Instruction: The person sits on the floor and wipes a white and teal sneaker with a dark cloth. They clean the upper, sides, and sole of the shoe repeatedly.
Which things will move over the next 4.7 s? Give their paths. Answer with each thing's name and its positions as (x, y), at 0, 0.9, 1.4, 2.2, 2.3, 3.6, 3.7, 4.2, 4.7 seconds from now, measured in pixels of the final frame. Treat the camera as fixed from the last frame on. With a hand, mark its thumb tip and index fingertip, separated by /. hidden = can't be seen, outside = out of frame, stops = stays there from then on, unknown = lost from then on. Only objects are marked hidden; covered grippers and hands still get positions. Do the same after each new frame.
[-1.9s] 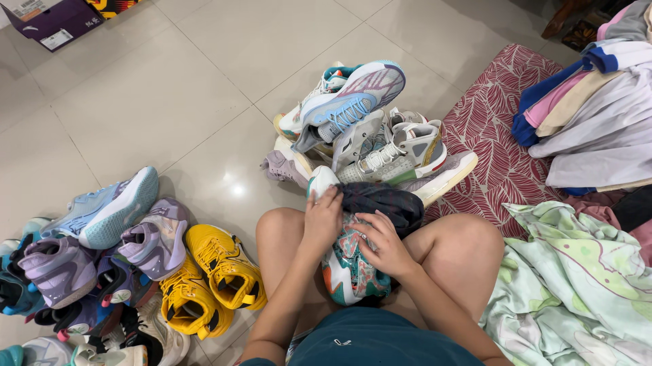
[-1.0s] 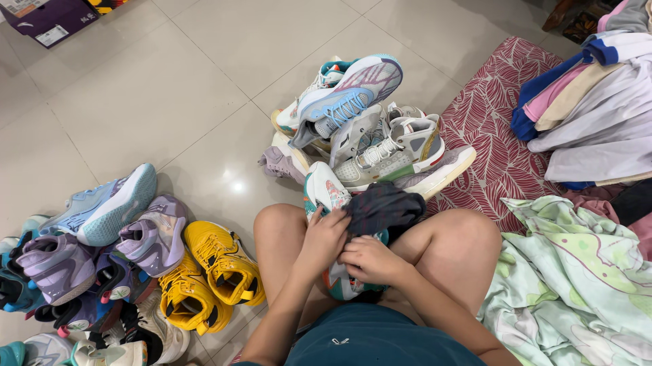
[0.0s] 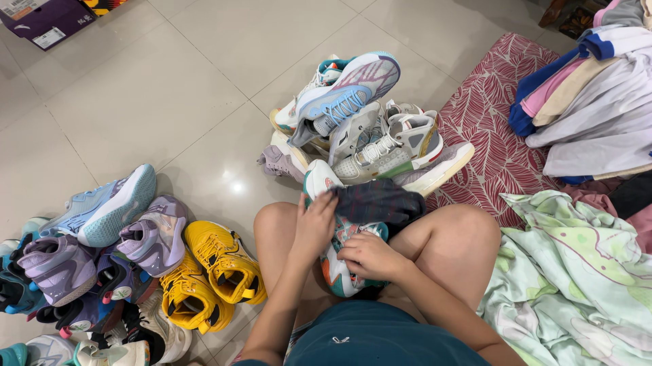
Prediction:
left hand: (331, 215)/(335, 198) (340, 203)/(346, 189) (322, 208)/(329, 193) (331, 204)/(338, 190) (340, 205)/(347, 192) (324, 205)/(329, 190) (331, 199)/(336, 187) (322, 219)/(328, 203) (339, 221)/(343, 207)

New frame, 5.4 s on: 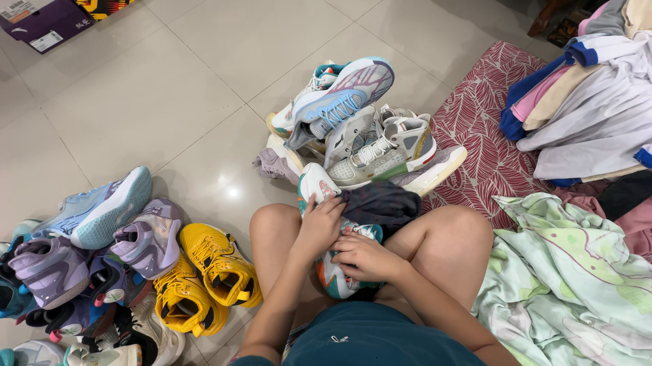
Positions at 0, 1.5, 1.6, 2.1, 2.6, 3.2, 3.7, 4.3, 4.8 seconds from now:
dark cloth: (379, 203) (377, 203) (372, 206) (380, 200) (361, 199) (360, 204) (376, 204) (380, 203) (366, 197)
left hand: (338, 218)/(342, 205) (334, 219)/(339, 206) (324, 225)/(330, 212) (334, 201)/(338, 191) (309, 197)/(312, 184) (305, 215)/(311, 199) (333, 222)/(339, 206) (336, 211)/(340, 195) (318, 193)/(317, 177)

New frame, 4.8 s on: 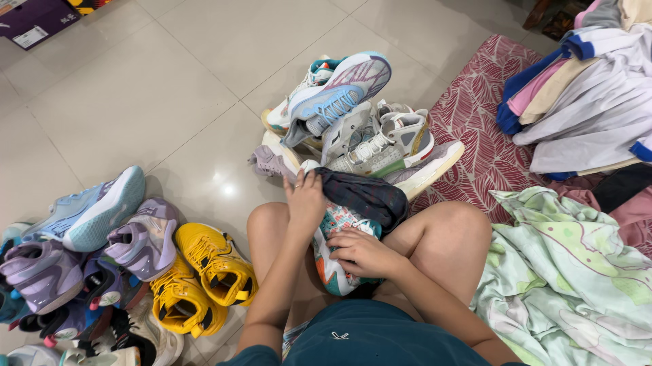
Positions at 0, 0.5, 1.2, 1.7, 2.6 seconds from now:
left hand: (316, 190)/(315, 174) (309, 207)/(310, 188) (309, 215)/(308, 194) (332, 205)/(332, 190) (328, 224)/(329, 208)

